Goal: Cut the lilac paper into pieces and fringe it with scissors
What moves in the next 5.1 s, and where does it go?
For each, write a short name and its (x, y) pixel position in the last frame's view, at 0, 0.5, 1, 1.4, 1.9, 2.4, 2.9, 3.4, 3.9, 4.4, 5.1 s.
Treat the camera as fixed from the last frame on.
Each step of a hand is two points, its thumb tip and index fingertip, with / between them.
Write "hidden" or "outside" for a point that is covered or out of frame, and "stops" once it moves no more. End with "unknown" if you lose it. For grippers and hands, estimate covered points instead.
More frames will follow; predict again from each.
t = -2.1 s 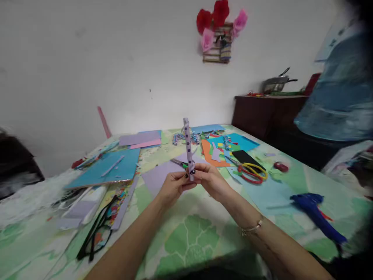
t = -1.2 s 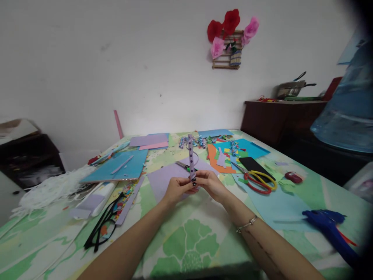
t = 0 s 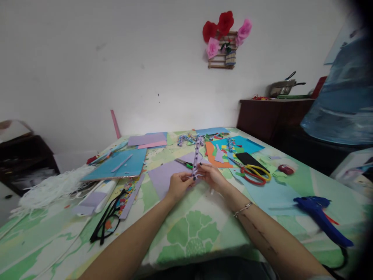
lilac paper strip with dark dots: (196, 158) (198, 160) (195, 160) (197, 161) (199, 160) (190, 168) (182, 180) (184, 181) (184, 179) (176, 179) (175, 180)
left hand: (198, 178)/(196, 176) (200, 180)/(198, 179) (201, 182)/(195, 180) (201, 184)/(196, 181) (181, 165)/(178, 164) (178, 156)/(180, 155) (178, 157)/(178, 155) (185, 163)/(185, 160) (185, 161)/(186, 163) (181, 168)/(180, 169) (177, 171)/(175, 175)
right hand: (198, 164)/(194, 163) (196, 169)/(197, 169) (195, 170)/(195, 171) (195, 170)/(195, 170) (197, 169)/(196, 167) (191, 182)/(189, 179) (190, 193)/(187, 189) (189, 195)/(188, 193) (187, 191)/(187, 191) (201, 163)/(205, 172) unknown

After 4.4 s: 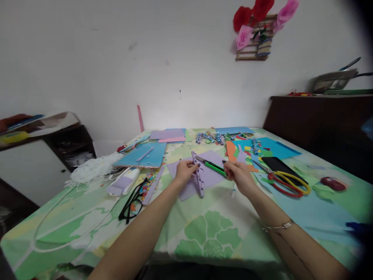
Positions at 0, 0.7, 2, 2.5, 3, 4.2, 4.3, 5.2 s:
lilac paper strip with dark dots: (198, 175) (195, 176) (191, 180) stops
small lilac paper piece: (120, 184) (120, 184) (120, 184) (125, 181) (131, 178) (204, 177) stops
left hand: (200, 165)/(199, 166) (195, 168)/(193, 172) (153, 172)/(151, 168) unknown

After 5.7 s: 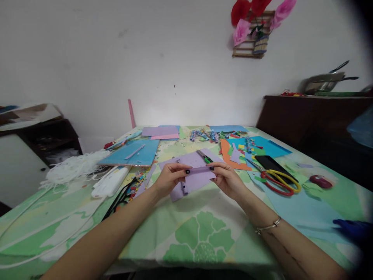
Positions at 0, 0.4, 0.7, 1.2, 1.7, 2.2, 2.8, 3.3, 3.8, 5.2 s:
small lilac paper piece: (199, 174) (200, 175) (199, 173) (200, 172) (197, 177) (198, 177) (198, 176) (198, 176) (198, 176) (198, 184)
left hand: (190, 173)/(190, 168) (189, 175)/(189, 171) (188, 177)/(189, 170) (193, 183)/(196, 165) (194, 176)/(193, 175) (192, 175)/(192, 171) (189, 173)/(192, 171) (192, 174)/(190, 173) (193, 175)/(190, 169) (200, 183)/(197, 185)
right hand: (211, 170)/(209, 166) (212, 172)/(211, 169) (213, 174)/(211, 171) (213, 176)/(212, 173) (204, 176)/(204, 174) (207, 176)/(206, 174) (211, 175)/(209, 172) (214, 173)/(214, 176) (206, 174)/(208, 168) (201, 182)/(199, 183)

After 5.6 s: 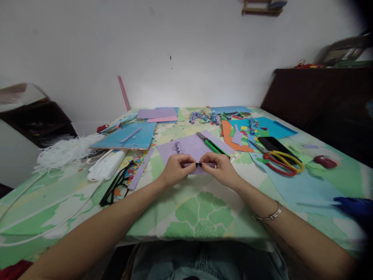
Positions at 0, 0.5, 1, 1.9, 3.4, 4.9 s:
small lilac paper piece: (198, 166) (198, 167) (198, 165) (198, 167) (202, 158) (202, 161)
left hand: (197, 165)/(197, 167) (196, 166)/(197, 168) (192, 165)/(195, 167) (193, 166)/(195, 167) (198, 161)/(197, 164) (195, 155)/(193, 158)
right hand: (202, 165)/(200, 166) (202, 165)/(199, 167) (206, 164)/(203, 167) (202, 163)/(201, 166) (208, 154)/(210, 156) (210, 151)/(206, 153)

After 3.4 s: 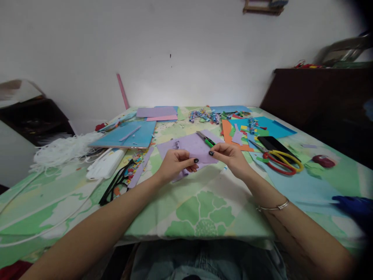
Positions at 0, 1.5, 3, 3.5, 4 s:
small lilac paper piece: (202, 157) (202, 160) (201, 177) stops
green utility knife: (209, 142) (209, 142) (209, 142) (220, 138) (279, 167)
right hand: (209, 153)/(211, 155) (211, 150)/(207, 152) (230, 152)/(229, 150) (214, 149)/(215, 146) (269, 176)/(261, 169)

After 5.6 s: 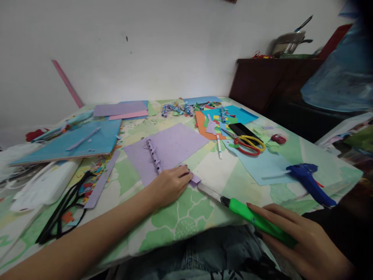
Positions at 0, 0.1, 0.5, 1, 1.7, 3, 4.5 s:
green utility knife: (251, 216) (247, 213) (248, 213) (243, 210) (246, 212) (245, 204) (241, 199)
left hand: (189, 181)/(195, 179) (190, 183)/(196, 180) (191, 198)/(197, 182) (191, 203)/(196, 183) (194, 207)/(196, 180) unknown
right hand: (265, 229)/(246, 205) (262, 226)/(244, 203) (262, 227)/(244, 202) (258, 227)/(240, 203) (260, 230)/(244, 206) (260, 214)/(244, 197) (256, 210)/(240, 192)

